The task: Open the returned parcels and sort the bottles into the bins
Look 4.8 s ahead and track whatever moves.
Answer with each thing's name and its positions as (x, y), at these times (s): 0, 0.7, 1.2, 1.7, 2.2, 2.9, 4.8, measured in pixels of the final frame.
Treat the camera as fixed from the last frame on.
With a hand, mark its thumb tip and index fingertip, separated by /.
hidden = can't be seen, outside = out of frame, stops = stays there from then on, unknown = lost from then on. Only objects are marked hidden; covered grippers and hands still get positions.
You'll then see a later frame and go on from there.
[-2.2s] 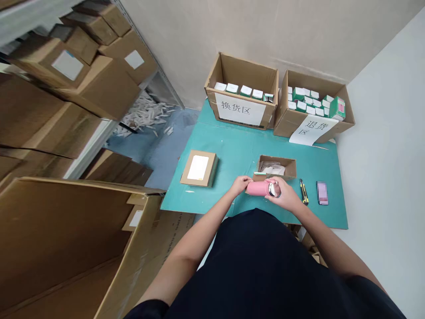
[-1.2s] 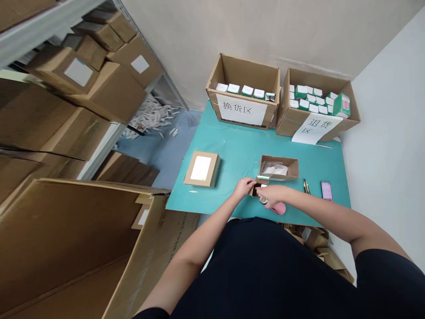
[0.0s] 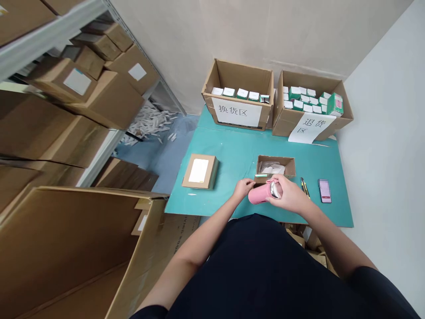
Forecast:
small green and white product box: (258, 183) (257, 189) (256, 190) (262, 189) (260, 190) (257, 190) (213, 78)
left hand: (255, 182)/(255, 186) (255, 182)/(256, 184) (254, 182)/(254, 185) (257, 184)/(258, 181) (257, 196)/(259, 190) (257, 198)/(253, 183) unknown
right hand: (268, 198)/(267, 181) (261, 193)/(260, 184) (256, 199)/(255, 185) (268, 185)/(268, 175) (265, 196)/(262, 190) (259, 197)/(261, 185) (217, 79)/(216, 79)

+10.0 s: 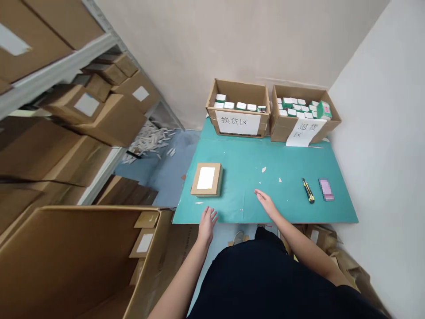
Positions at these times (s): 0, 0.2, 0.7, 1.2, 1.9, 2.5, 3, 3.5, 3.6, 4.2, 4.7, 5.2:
taped cardboard parcel with white labels: (207, 179) (207, 179) (208, 181) (227, 186) (270, 194) (269, 195) (269, 196) (270, 187) (269, 187) (270, 190) stops
left hand: (210, 208)/(208, 205) (208, 203)/(204, 203) (203, 191)/(199, 193) (217, 193)/(211, 188) (256, 185)/(253, 186) (258, 183)/(256, 184) unknown
right hand: (257, 195)/(253, 190) (246, 177)/(244, 174) (210, 164)/(212, 162) (237, 179)/(239, 176) (287, 191)/(283, 191) (285, 186)/(282, 186) (284, 189)/(282, 188) (285, 186)/(284, 184) (284, 185)/(282, 183) (290, 188)/(284, 188) (292, 191)/(290, 189) (304, 192)/(306, 190)

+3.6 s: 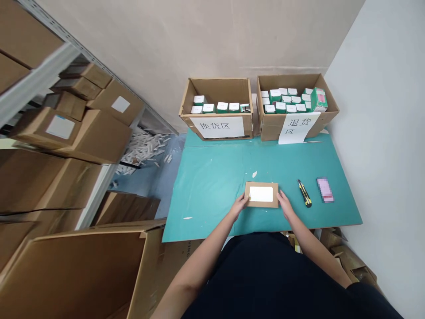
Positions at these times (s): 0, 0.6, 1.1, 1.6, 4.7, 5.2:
yellow and black utility knife: (304, 193) (304, 193) (304, 193) (303, 190) (292, 200) (297, 202)
left hand: (249, 195)/(246, 192) (245, 200)/(245, 199) (249, 202)/(246, 196) (249, 204)/(245, 199) (251, 205)/(248, 201) (252, 205)/(250, 201)
right hand: (276, 193)/(276, 189) (282, 196)/(278, 195) (286, 197)/(285, 193) (301, 195)/(303, 191) (301, 201)/(285, 200) (310, 201)/(291, 201)

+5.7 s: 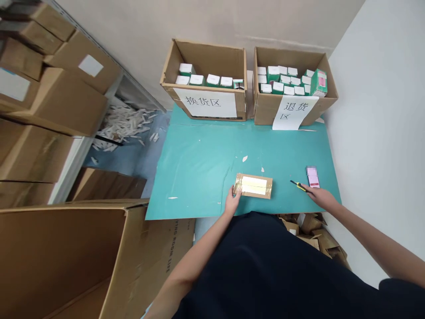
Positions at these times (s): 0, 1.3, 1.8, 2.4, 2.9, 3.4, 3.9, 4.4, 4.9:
yellow and black utility knife: (302, 188) (279, 194) (281, 194) (282, 199) (277, 207) (290, 202) (269, 169) (270, 188) (270, 161)
left hand: (239, 189)/(233, 184) (250, 184)/(254, 176) (250, 184)/(253, 176) (249, 184)/(253, 176) (249, 184)/(254, 176) (251, 185)/(254, 176) (244, 191)/(237, 177) (252, 184)/(244, 171) (254, 202)/(249, 178)
right hand: (307, 193)/(299, 185) (280, 197)/(279, 188) (281, 199)/(279, 189) (281, 204)/(279, 194) (277, 213)/(276, 202) (289, 207)/(290, 198) (268, 175)/(268, 172) (269, 187)/(269, 185) (269, 164)/(270, 162)

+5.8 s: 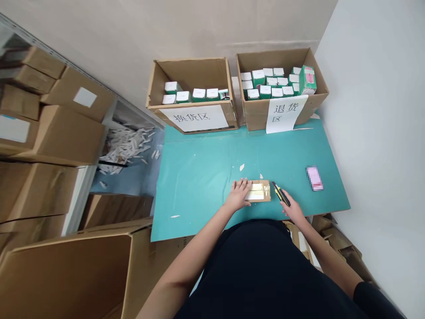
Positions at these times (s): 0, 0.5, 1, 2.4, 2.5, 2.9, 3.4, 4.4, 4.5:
taped cardboard parcel with white labels: (255, 191) (255, 191) (255, 191) (254, 192) (254, 192) (254, 192) (255, 191) (252, 189) (252, 183)
yellow and black utility knife: (281, 195) (280, 197) (281, 197) (283, 202) (282, 203) (282, 211) (290, 192) (286, 186) (286, 186)
left hand: (250, 204)/(253, 181) (250, 204)/(251, 183) (251, 203)/(251, 183) (250, 203)/(252, 190) (250, 203)/(251, 190) (250, 203)/(251, 190) (251, 200)/(249, 184) (236, 179)/(240, 183) (237, 179)/(238, 177)
right hand: (279, 202)/(281, 191) (279, 202)/(279, 191) (281, 203)/(279, 191) (282, 207)/(280, 196) (281, 209)/(280, 197) (280, 216)/(279, 205) (288, 198)/(291, 189) (271, 176)/(266, 178) (270, 174)/(266, 173)

